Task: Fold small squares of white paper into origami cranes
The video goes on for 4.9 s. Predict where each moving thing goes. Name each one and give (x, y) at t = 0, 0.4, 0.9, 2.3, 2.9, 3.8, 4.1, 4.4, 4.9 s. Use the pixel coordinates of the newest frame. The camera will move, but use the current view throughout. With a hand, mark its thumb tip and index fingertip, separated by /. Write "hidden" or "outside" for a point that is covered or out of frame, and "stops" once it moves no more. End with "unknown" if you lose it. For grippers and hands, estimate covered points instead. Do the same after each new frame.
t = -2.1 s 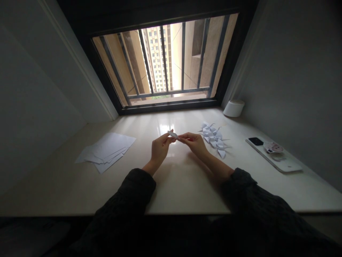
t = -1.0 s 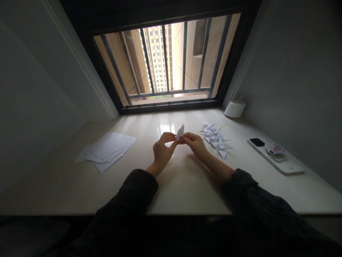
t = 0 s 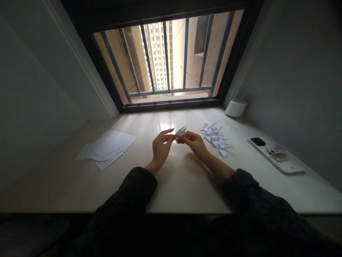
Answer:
partly folded white paper crane: (181, 133) (181, 133) (180, 133) (176, 139) (176, 140) (174, 140) (174, 141) (176, 138) (177, 138)
left hand: (176, 136)/(174, 130) (177, 137)/(176, 135) (179, 139)/(176, 138) (177, 137)/(176, 142) (177, 136)/(176, 141) (174, 135)/(174, 138) (175, 136)/(175, 140) stops
right hand: (180, 138)/(181, 139) (180, 138)/(181, 138) (179, 138)/(181, 141) (177, 140)/(179, 142) (177, 139)/(178, 141) (177, 145)/(174, 139) (177, 147)/(175, 140) (178, 143)/(176, 139) (178, 144)/(176, 141)

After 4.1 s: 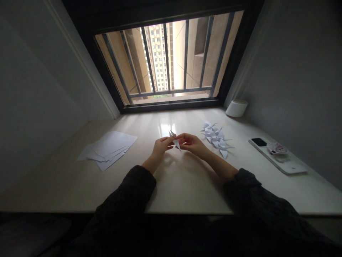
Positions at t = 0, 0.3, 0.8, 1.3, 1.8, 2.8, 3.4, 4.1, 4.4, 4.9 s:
right hand: (178, 147)/(176, 140) (179, 143)/(177, 139) (179, 144)/(177, 141) (181, 143)/(178, 144) (181, 140)/(180, 143) (181, 138)/(181, 138) (181, 138)/(183, 135) (179, 140)/(179, 139) (179, 141)/(179, 143) (183, 139)/(179, 136)

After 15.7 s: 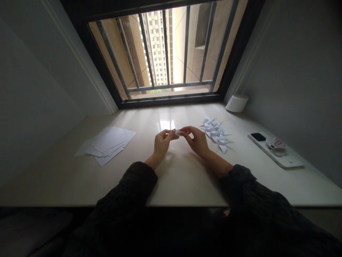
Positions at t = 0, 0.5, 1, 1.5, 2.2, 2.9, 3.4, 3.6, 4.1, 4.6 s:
left hand: (175, 130)/(176, 133) (176, 132)/(176, 133) (176, 132)/(176, 132) (179, 136)/(178, 134) (178, 136)/(178, 133) (179, 137)/(179, 132) (175, 133)/(175, 131) (176, 134)/(175, 131) (176, 133)/(173, 125) (176, 134)/(176, 130)

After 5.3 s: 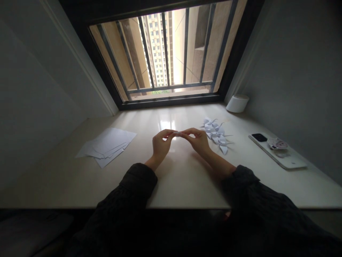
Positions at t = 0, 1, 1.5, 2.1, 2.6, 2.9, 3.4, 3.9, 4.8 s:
left hand: (177, 133)/(177, 132) (175, 132)/(178, 133) (178, 136)/(179, 136) (178, 137)/(179, 136) (180, 138)/(180, 139) (181, 138)/(181, 137) (181, 138)/(181, 137) (181, 139)/(181, 138) (180, 136)/(180, 137)
right hand: (180, 134)/(181, 134) (179, 136)/(179, 134) (180, 134)/(179, 131) (181, 135)/(180, 135) (180, 134)/(180, 134) (184, 129)/(183, 126) (181, 133)/(180, 132) stops

